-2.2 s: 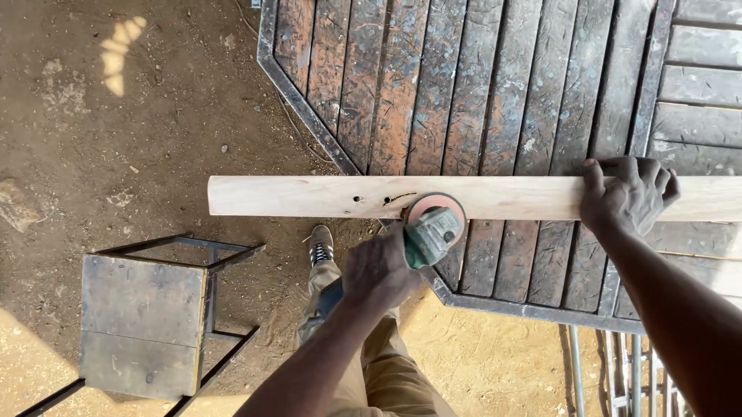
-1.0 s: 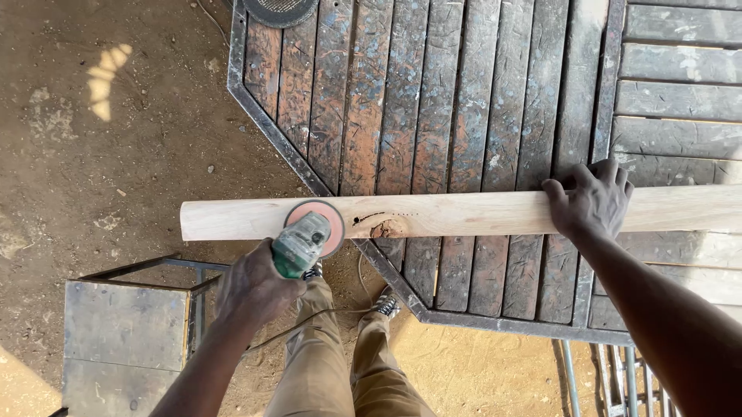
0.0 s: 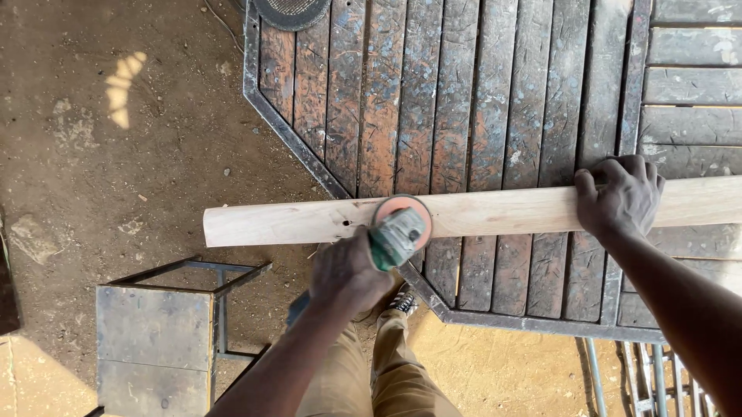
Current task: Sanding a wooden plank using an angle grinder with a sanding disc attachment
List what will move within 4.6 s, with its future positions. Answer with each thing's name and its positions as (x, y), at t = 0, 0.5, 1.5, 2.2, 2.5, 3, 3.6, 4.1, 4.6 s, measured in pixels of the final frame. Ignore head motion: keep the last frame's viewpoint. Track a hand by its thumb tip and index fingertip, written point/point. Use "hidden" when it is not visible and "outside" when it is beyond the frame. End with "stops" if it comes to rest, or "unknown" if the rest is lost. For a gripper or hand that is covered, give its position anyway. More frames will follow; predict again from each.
green angle grinder with sanding disc: (380, 251) (332, 277) (428, 279) (441, 274) (468, 276) (454, 277) (451, 272) (526, 239) (439, 263)
long pale wooden plank with a knot: (647, 204) (654, 202) (672, 200) (679, 199) (696, 198) (665, 205) (650, 205) stops
left hand: (389, 277)/(367, 246) (343, 294)/(327, 273) (418, 299)/(415, 264) (442, 292)/(433, 252) (478, 298)/(461, 253) (468, 293)/(444, 264) (473, 294)/(444, 262) (534, 260)/(505, 230) (468, 287)/(434, 266)
right hand: (582, 175)/(590, 175) (584, 174)/(593, 177) (586, 173)/(592, 176) (584, 170)/(589, 175) (610, 163)/(604, 178) (729, 146)/outside (724, 152)/(739, 136) stops

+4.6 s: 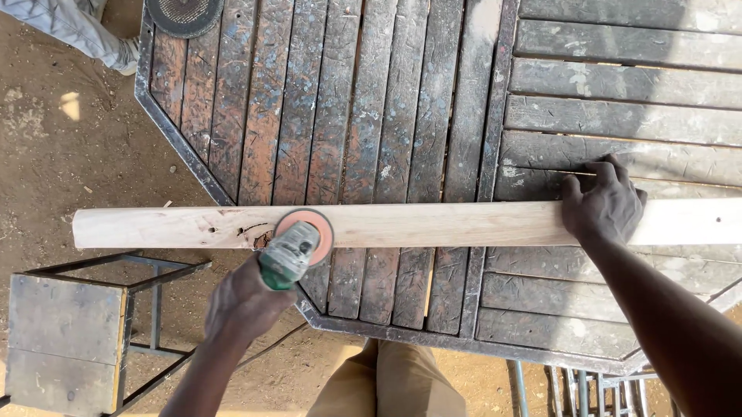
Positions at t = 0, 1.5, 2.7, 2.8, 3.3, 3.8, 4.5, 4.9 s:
green angle grinder with sanding disc: (276, 270) (476, 295) (369, 274) (360, 268) (575, 269) (419, 264) (441, 298) (533, 271)
left hand: (297, 294)/(275, 273) (473, 319)/(461, 287) (393, 299)/(361, 275) (384, 295)/(352, 273) (576, 294)/(557, 259) (442, 281)/(408, 265) (457, 316)/(428, 290) (534, 297)/(519, 257)
right hand: (569, 178)/(585, 167) (575, 172)/(583, 172) (697, 173)/(707, 172) (696, 176)/(706, 175) (700, 178)/(710, 175) (699, 178)/(710, 176) (702, 178)/(711, 177) (705, 174)/(714, 172)

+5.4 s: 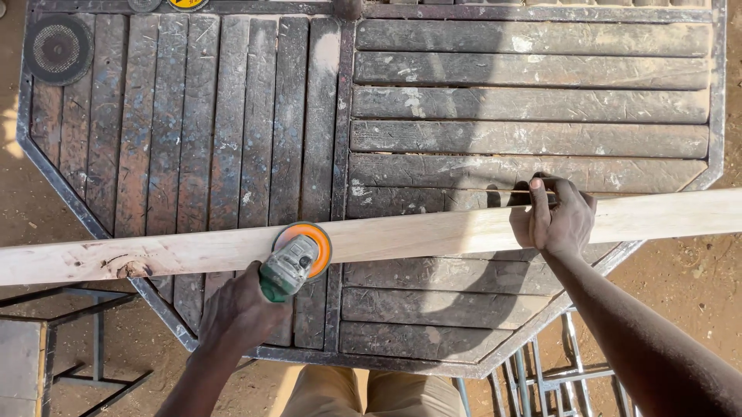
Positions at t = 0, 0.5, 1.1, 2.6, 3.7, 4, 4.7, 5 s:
green angle grinder with sanding disc: (274, 283) (239, 360) (189, 378) (303, 293) (263, 324) (117, 359) (294, 314) (141, 324)
long pale wooden plank with a knot: (369, 239) (369, 238) (270, 252) (207, 277) (211, 276) (209, 278) (206, 278) (202, 279)
left hand: (281, 303)/(268, 284) (261, 375)/(242, 344) (203, 398)/(192, 374) (293, 317)/(294, 275) (262, 349)/(251, 310) (135, 380)/(120, 364) (295, 337)/(285, 307) (160, 343)/(140, 335)
right hand: (537, 181)/(541, 188) (483, 258)/(493, 206) (353, 288)/(366, 235) (479, 188)/(499, 197) (477, 192)/(506, 196) (474, 196)/(502, 198) stops

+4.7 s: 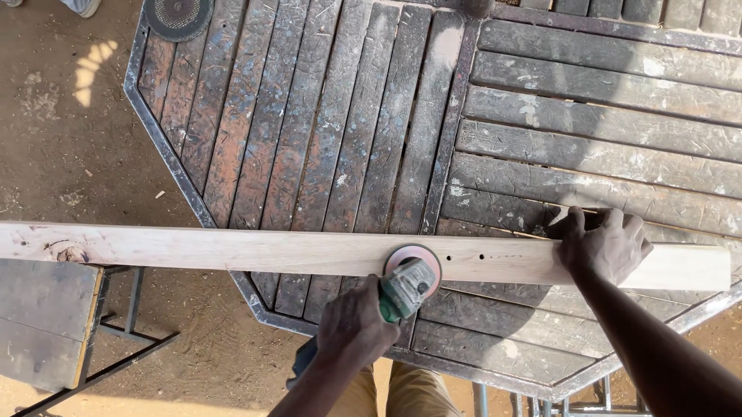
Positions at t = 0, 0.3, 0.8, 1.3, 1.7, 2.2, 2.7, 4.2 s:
green angle grinder with sanding disc: (387, 302) (241, 287) (425, 283) (293, 306) (366, 306) (360, 329) (430, 317) (506, 312)
long pale wooden plank with a knot: (284, 251) (281, 252) (280, 251) (281, 251) (272, 257) (272, 257) (285, 251) (293, 239)
left hand: (388, 326)/(378, 294) (260, 309)/(235, 297) (424, 305)/(408, 267) (308, 329)/(287, 307) (377, 333)/(355, 313) (337, 360)/(351, 316) (287, 275)/(282, 239) (313, 264)/(273, 224)
right hand: (575, 210)/(601, 219) (571, 210)/(599, 220) (578, 202)/(601, 218) (597, 200)/(601, 213) (495, 288)/(497, 285) (340, 330)/(338, 331) (439, 286)/(428, 296) (513, 287)/(499, 296)

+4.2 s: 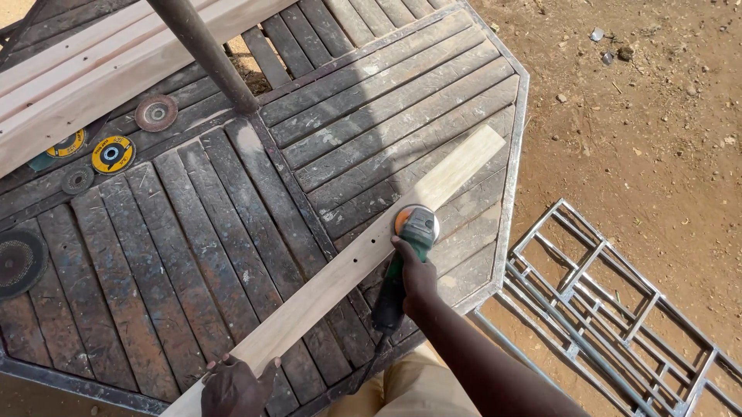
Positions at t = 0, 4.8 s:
green angle grinder with sanding disc: (407, 257) (466, 158)
right hand: (394, 239)/(397, 252) (447, 139)/(459, 164)

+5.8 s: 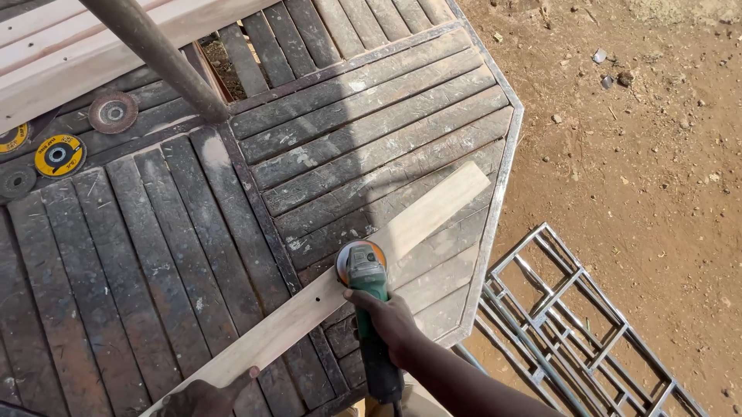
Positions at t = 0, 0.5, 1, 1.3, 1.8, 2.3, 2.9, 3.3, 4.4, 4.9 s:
green angle grinder with sanding disc: (371, 303) (398, 269) (286, 404) (394, 303) (321, 394) (362, 357) (333, 389) (423, 287) (385, 323) outside
long pale wooden plank with a knot: (199, 388) (209, 378) (195, 384) (189, 393) (194, 388) (201, 380) (204, 379) (203, 378) (195, 392) (188, 403)
left hand: (262, 371)/(214, 408) (240, 403)/(183, 390) outside/(193, 398) outside/(196, 404) outside/(190, 409) outside/(194, 406) outside/(195, 404) outside/(196, 407) outside outside
right hand: (346, 294)/(357, 296) (379, 248)/(386, 261) (257, 398)/(274, 404) (380, 280)/(381, 288) (294, 394)/(305, 397) (335, 350)/(341, 359) (309, 395)/(320, 398) (411, 275)/(410, 279) (367, 309)/(372, 319) outside

